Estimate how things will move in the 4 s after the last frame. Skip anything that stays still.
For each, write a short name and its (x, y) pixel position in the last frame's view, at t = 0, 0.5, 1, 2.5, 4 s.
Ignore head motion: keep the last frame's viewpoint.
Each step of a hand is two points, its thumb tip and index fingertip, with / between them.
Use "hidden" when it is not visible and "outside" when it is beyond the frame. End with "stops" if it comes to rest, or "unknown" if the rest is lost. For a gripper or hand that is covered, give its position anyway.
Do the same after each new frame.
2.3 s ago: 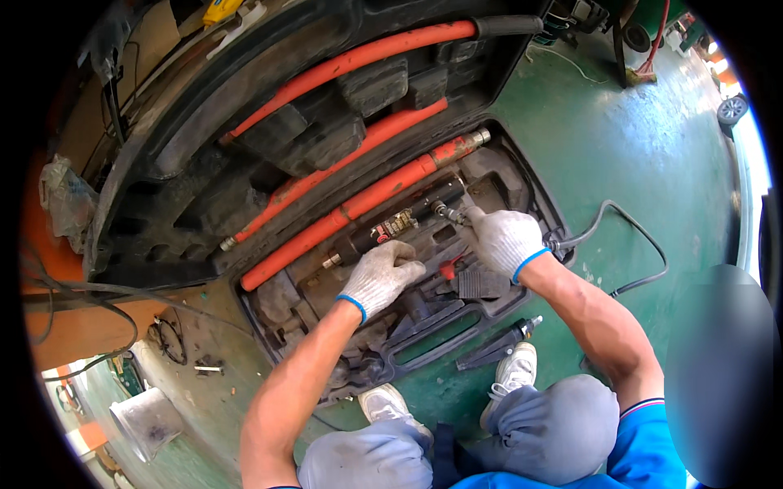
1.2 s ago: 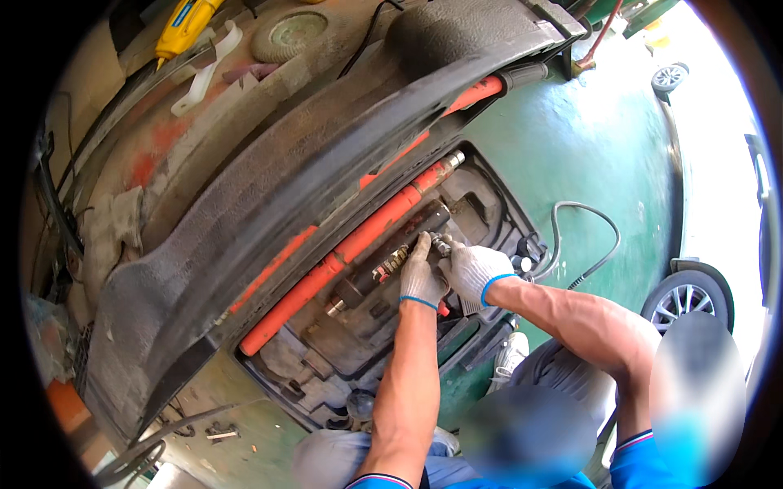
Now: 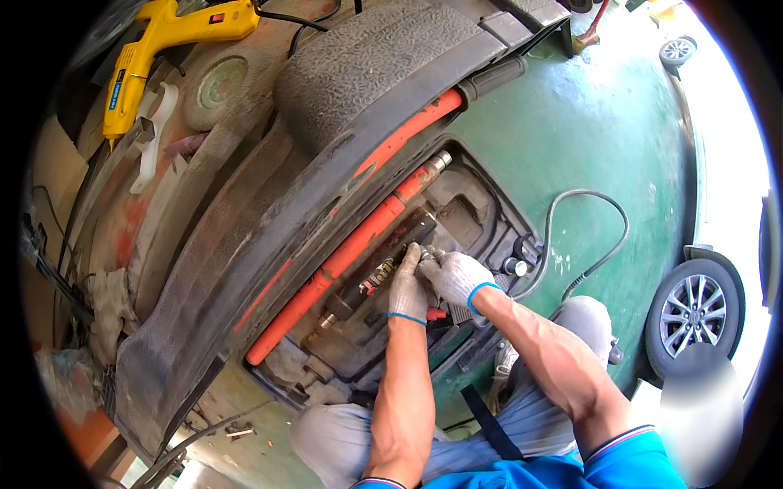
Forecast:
right hand: (423, 264)/(427, 253) (422, 262)/(428, 247) (424, 264)/(429, 261) (425, 262)/(433, 272) (417, 261)/(427, 262)

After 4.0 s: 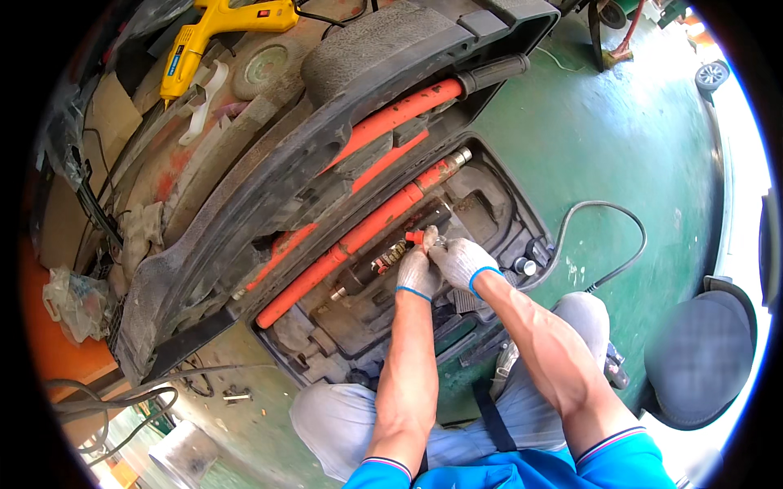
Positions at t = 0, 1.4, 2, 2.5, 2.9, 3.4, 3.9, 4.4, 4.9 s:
black hydraulic hose with spring coupler: (571, 211) (562, 210) (559, 197) (580, 209) (568, 208) stops
left hand: (426, 228)/(437, 234) (415, 229)/(436, 236) (384, 233)/(395, 239) (329, 286)/(313, 261) (343, 299)/(323, 277) (338, 294)/(321, 277) (338, 294)/(321, 277) (338, 294)/(325, 272) (335, 311)/(321, 282)
right hand: (431, 247)/(442, 253) (423, 236)/(433, 243) (415, 255)/(412, 246) (604, 236)/(601, 229) (566, 309)/(563, 303) (503, 340)/(502, 332) (494, 369)/(494, 361) (493, 363)/(495, 359) (496, 361)/(498, 357)

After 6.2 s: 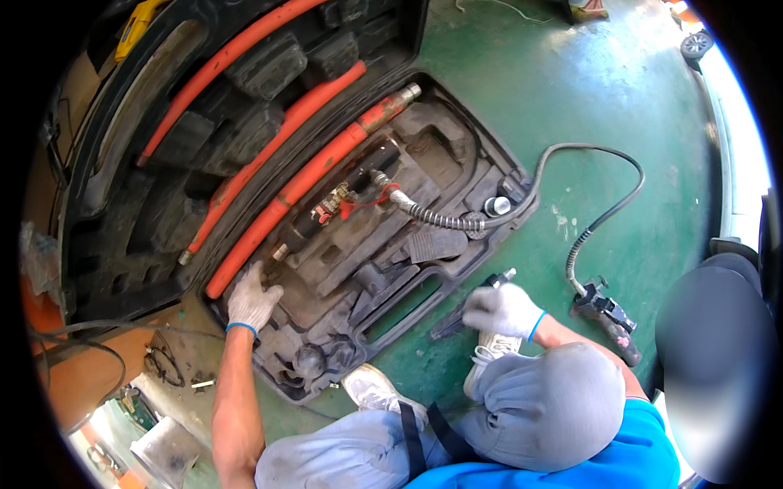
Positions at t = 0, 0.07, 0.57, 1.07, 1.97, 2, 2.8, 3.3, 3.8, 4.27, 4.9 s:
dark serrated ram toe attachment: (436, 244) (436, 244) (435, 246) (439, 244) (443, 325) (442, 327) (471, 325) (483, 317) (513, 310) (544, 274) (553, 213)
silver tube connector: (497, 207) (497, 207) (497, 207) (497, 207) (497, 207) (497, 207) (507, 211) (504, 219) (472, 259) (497, 279) (516, 227)
left hand: (281, 286)/(263, 261) (284, 281)/(263, 253) (291, 276)/(269, 250) (276, 310)/(263, 289) (301, 338)/(293, 322) (304, 336)/(297, 320) (509, 211)/(501, 203) (516, 230)/(500, 208) (458, 251)/(460, 244) (478, 279)/(485, 255) (515, 245)/(502, 209)
right hand: (472, 314)/(474, 306) (471, 295)/(471, 280) (453, 258)/(438, 224) (456, 258)/(442, 221) (454, 343)/(442, 308) (453, 344)/(441, 310) (472, 347)/(459, 316) (484, 333)/(469, 307) (521, 301)/(488, 291) (554, 285)/(530, 256) (549, 210)/(537, 206)

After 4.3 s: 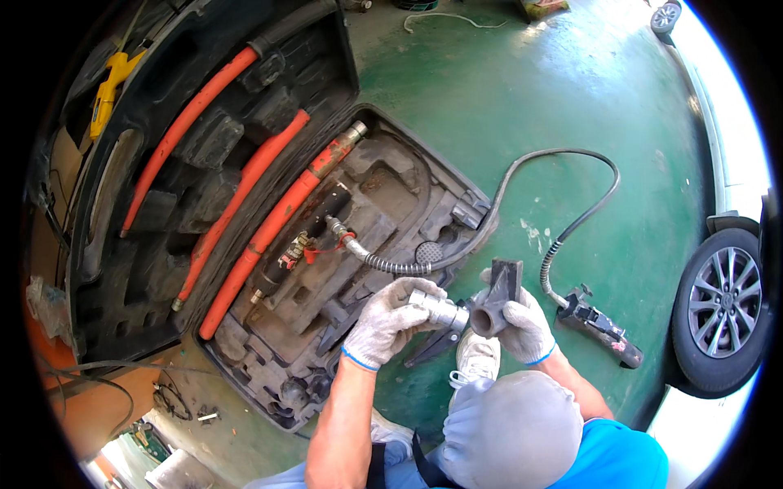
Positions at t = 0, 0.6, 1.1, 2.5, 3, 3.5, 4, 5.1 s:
dark serrated ram toe attachment: (498, 297) (490, 236) (482, 227) (518, 225) (508, 231) (497, 231) (479, 236) (419, 182)
silver tube connector: (439, 311) (435, 263) (423, 256) hidden hidden hidden hidden (385, 213)
left hand: (423, 312)/(432, 286) (442, 279)/(427, 244) (408, 244)/(399, 240) (505, 281)/(492, 252) (490, 289)/(475, 253) (484, 291)/(467, 256) (471, 292)/(445, 256) (371, 231)/(344, 200)
right hand: (509, 307)/(488, 278) (486, 234)/(478, 231) (471, 230)/(469, 201) (525, 229)/(503, 222) (514, 230)/(495, 217) (495, 234)/(481, 216) (471, 241)/(461, 219) (412, 179)/(409, 170)

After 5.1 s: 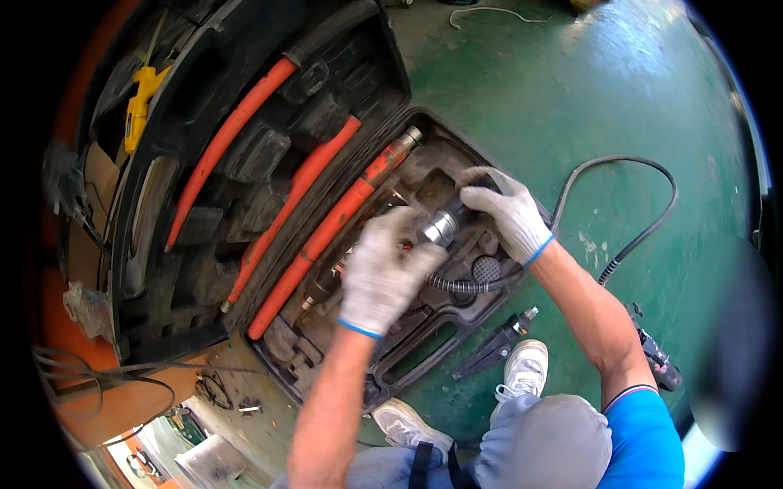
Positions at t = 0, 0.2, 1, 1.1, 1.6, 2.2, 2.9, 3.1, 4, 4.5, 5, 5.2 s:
black hydraulic ram cylinder: (343, 263) (362, 241) (353, 251) (353, 252) (349, 269) (353, 273) (343, 279) (347, 280) (351, 289) (334, 312) (358, 322) (354, 311)
black hydraulic hose with spring coupler: (577, 171) (577, 171) (577, 171) (576, 171) (570, 173) (567, 175) (565, 171) (569, 170) (566, 161) (563, 167) (567, 176) (576, 168)
dark serrated ram toe attachment: (475, 196) (447, 168) (426, 170) (424, 170) (426, 197) (432, 216) (399, 236) (398, 233) (424, 257) (429, 287) (446, 272) (437, 253)
silver tube connector: (439, 230) (420, 187) (402, 192) (402, 191) (395, 216) (409, 232) hidden hidden hidden hidden hidden hidden
left hand: (424, 248)/(396, 215) (351, 272)/(320, 246) (387, 250)/(381, 250) (397, 231)/(401, 240) (391, 261)/(389, 270) (401, 267)/(406, 275) (310, 266)/(332, 249) (309, 282)/(329, 262) (302, 302)/(324, 270) (280, 311)/(317, 281) (337, 307)/(361, 302) (382, 347)/(390, 343)
right hand: (467, 194)/(463, 182) (441, 162)/(445, 147) (409, 173)/(413, 148) (411, 173)/(415, 147) (405, 203)/(414, 169) (421, 218)/(430, 190) (411, 260)/(407, 227) (426, 268)/(420, 234) (642, 324)/(659, 295) (635, 346)/(646, 322) (515, 396)/(515, 375) (472, 350)/(472, 331)

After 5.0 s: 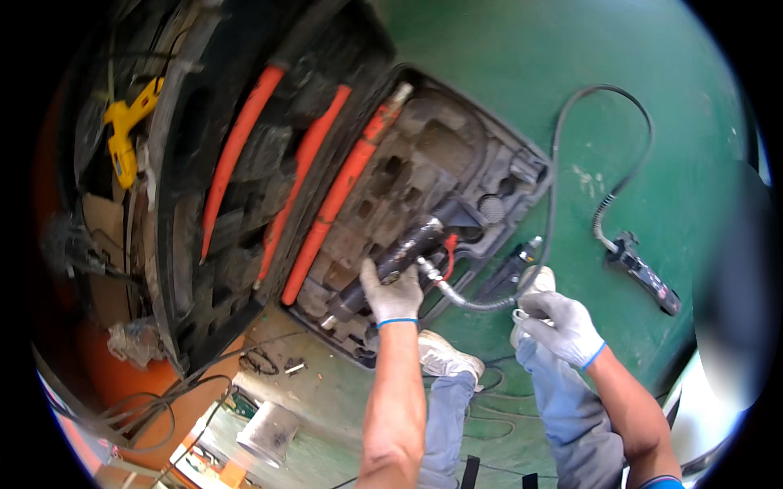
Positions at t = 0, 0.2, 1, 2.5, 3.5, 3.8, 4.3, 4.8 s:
dark serrated ram toe attachment: (458, 214) (452, 198) stops
orange pump handle with black grip: (243, 125) (243, 125) (257, 221) (711, 365) (715, 350) (710, 349) (704, 349) (703, 347)
left hand: (364, 259)/(383, 249) (412, 292)/(417, 285) (198, 201)/(166, 184) (602, 417)/(580, 400) (642, 401)/(627, 393) (628, 406)/(615, 398) (655, 392)/(641, 387) (692, 359)/(686, 356)
right hand: (529, 324)/(528, 304) (490, 288)/(488, 270) (482, 151)/(480, 132) (701, 410)/(703, 400) (712, 382)/(710, 372) (715, 376)/(708, 371) (711, 380)/(702, 378) (712, 381)/(702, 380)

